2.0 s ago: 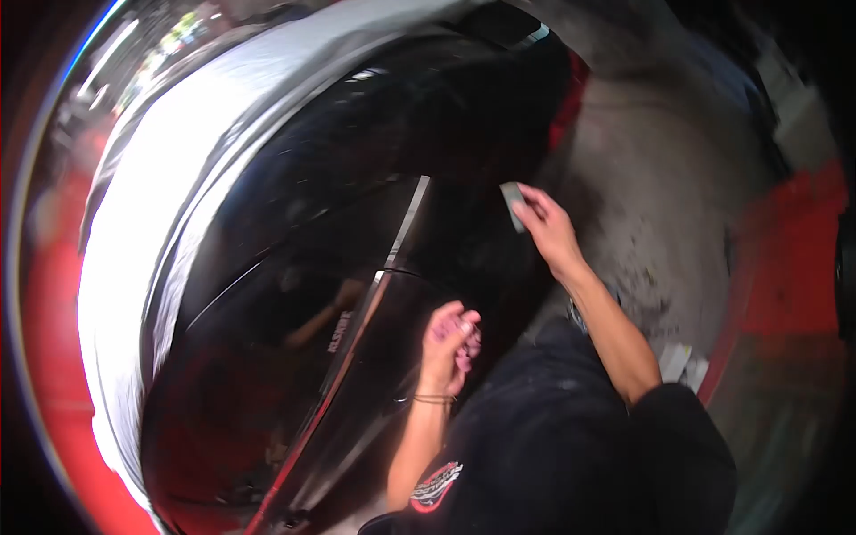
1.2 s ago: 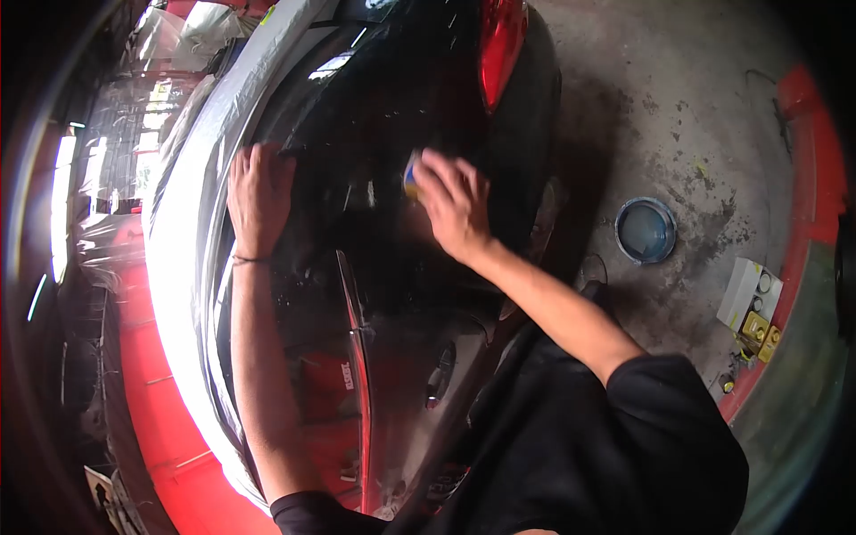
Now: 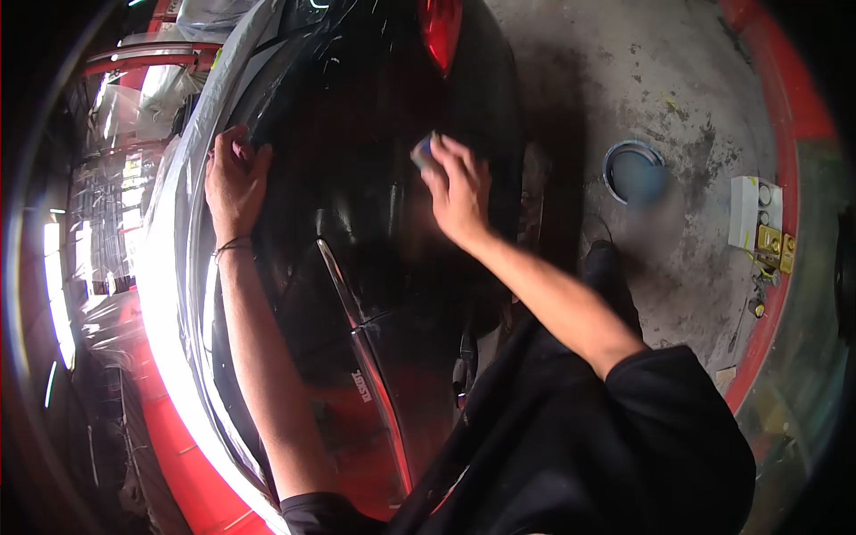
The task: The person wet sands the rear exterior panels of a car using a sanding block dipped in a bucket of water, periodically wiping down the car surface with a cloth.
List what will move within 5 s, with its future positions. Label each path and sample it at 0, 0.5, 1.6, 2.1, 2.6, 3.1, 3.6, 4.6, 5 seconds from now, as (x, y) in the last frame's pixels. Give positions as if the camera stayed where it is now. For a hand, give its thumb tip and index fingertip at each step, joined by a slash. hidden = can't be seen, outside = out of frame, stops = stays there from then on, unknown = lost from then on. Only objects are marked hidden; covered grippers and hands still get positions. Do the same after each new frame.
blue sanding block with sandpaper: (425, 152) (436, 102) (416, 94) (395, 87) (410, 51) (414, 66) (403, 70) (389, 18) outside
right hand: (425, 170)/(435, 142) (437, 112)/(444, 93) (422, 118)/(420, 87) (404, 108)/(397, 75) (417, 75)/(420, 49) (411, 82)/(427, 53) (405, 85)/(412, 57) (389, 29)/(399, 9) (385, 12)/outside

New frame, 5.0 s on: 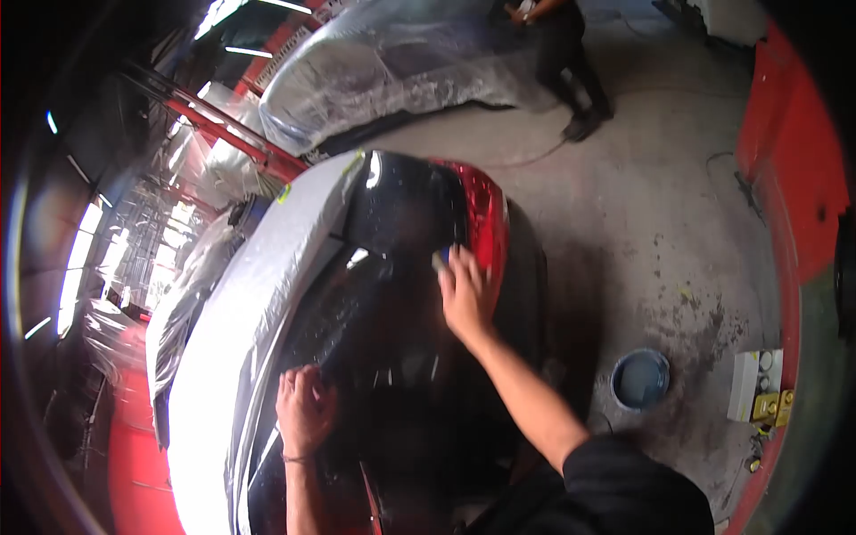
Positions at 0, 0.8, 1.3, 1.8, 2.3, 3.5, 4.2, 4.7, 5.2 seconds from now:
blue sanding block with sandpaper: (444, 259) (444, 220) (439, 249) (410, 258) (425, 197) (584, 388) (640, 385) (664, 382) (679, 328)
small pink cloth: (317, 392) (317, 397) hidden hidden hidden (447, 411) (630, 382) (601, 365) (434, 383)
left hand: (328, 392)/(315, 371) (328, 389)/(316, 368) (328, 388)/(315, 368) (327, 388)/(315, 366) (328, 389)/(315, 367) (459, 396)/(444, 381) (627, 390)/(628, 378) (599, 374)/(609, 355) (443, 387)/(449, 360)
right hand: (442, 274)/(453, 249) (445, 226)/(453, 208) (441, 263)/(448, 238) (418, 268)/(412, 246) (432, 204)/(428, 190) (582, 392)/(584, 382) (641, 389)/(643, 380) (663, 386)/(664, 377) (739, 418)/(741, 420)

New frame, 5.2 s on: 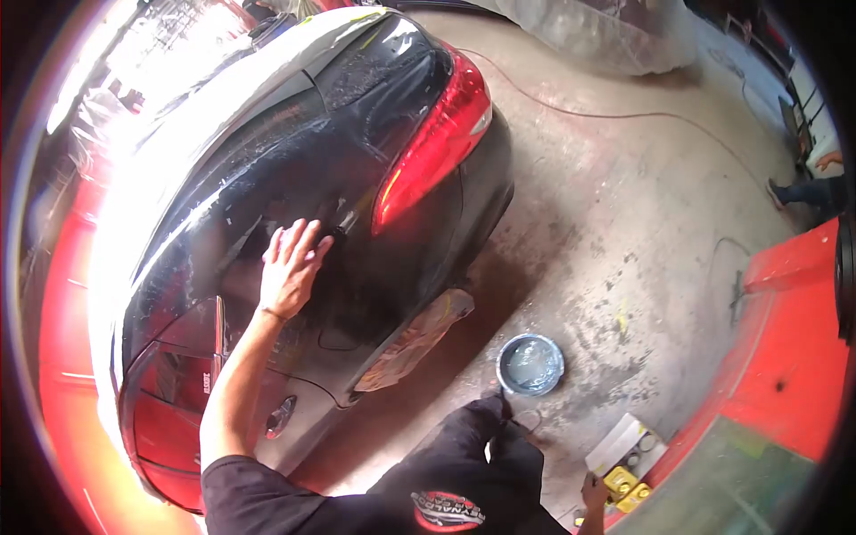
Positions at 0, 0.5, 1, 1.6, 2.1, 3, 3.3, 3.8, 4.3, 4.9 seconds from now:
blue sanding block with sandpaper: (590, 351) (635, 305) (679, 251) (661, 286) (644, 202) (361, 132) (317, 181) (313, 196) (317, 171) (314, 211)
small pink cloth: (305, 255) (433, 81) (299, 117) (435, 68) (470, 53) (488, 288) (555, 323) (651, 348) (657, 344) (623, 346)
left hand: (313, 263)/(328, 240) (439, 99)/(448, 84) (321, 116)/(317, 98) (445, 71)/(436, 48) (478, 57)/(478, 54) (462, 301)/(458, 297) (534, 332)/(532, 331) (632, 357)/(635, 355) (642, 347)/(645, 343) (607, 350)/(607, 346)
right hand: (587, 475)/(588, 478) (627, 423)/(631, 426) (669, 245)/(674, 249) (660, 286)/(656, 283) (644, 193)/(641, 196) (378, 131)/(356, 142) (333, 172)/(318, 190) (326, 182)/(315, 201) (328, 164)/(319, 182) (325, 198)/(322, 221)

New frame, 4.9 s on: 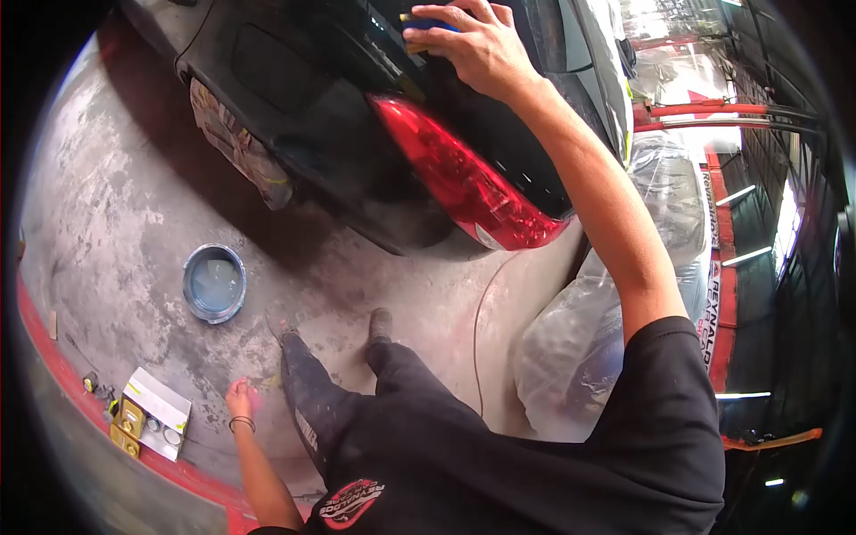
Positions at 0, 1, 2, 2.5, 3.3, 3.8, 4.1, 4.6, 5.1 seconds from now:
blue sanding block with sandpaper: (427, 29) (578, 221) (572, 214) (587, 229) (563, 208) (471, 98) (531, 175) (505, 160) (468, 116)
small pink cloth: (251, 397) (409, 456) hidden hidden hidden (367, 445) (312, 415) (565, 153) outside
left hand: (243, 379)/(247, 378) (394, 444)/(400, 453) (402, 451)/(407, 457) (396, 455)/(401, 460) (412, 436)/(415, 437) (352, 434)/(356, 438) (301, 385)/(293, 377) (575, 157)/(555, 144) outside
right hand: (440, 46)/(409, 37) (568, 228)/(571, 224) (561, 224)/(567, 219) (576, 235)/(582, 231) (557, 215)/(549, 214) (469, 121)/(457, 108) (521, 192)/(522, 178) (497, 175)/(496, 161) (466, 144)/(464, 133)

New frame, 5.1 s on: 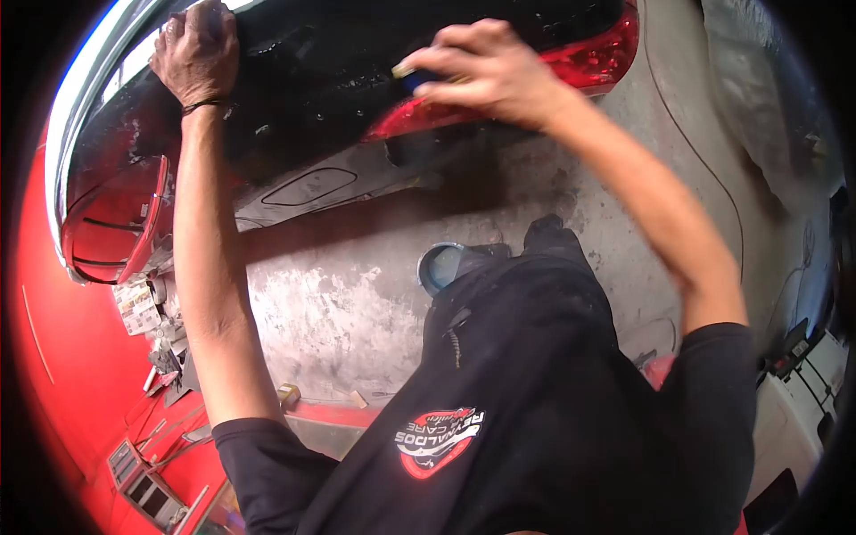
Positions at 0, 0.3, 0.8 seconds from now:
blue sanding block with sandpaper: (417, 79) (382, 90) (443, 47)
right hand: (450, 93)/(435, 93) (410, 107)/(398, 109) (454, 73)/(444, 62)

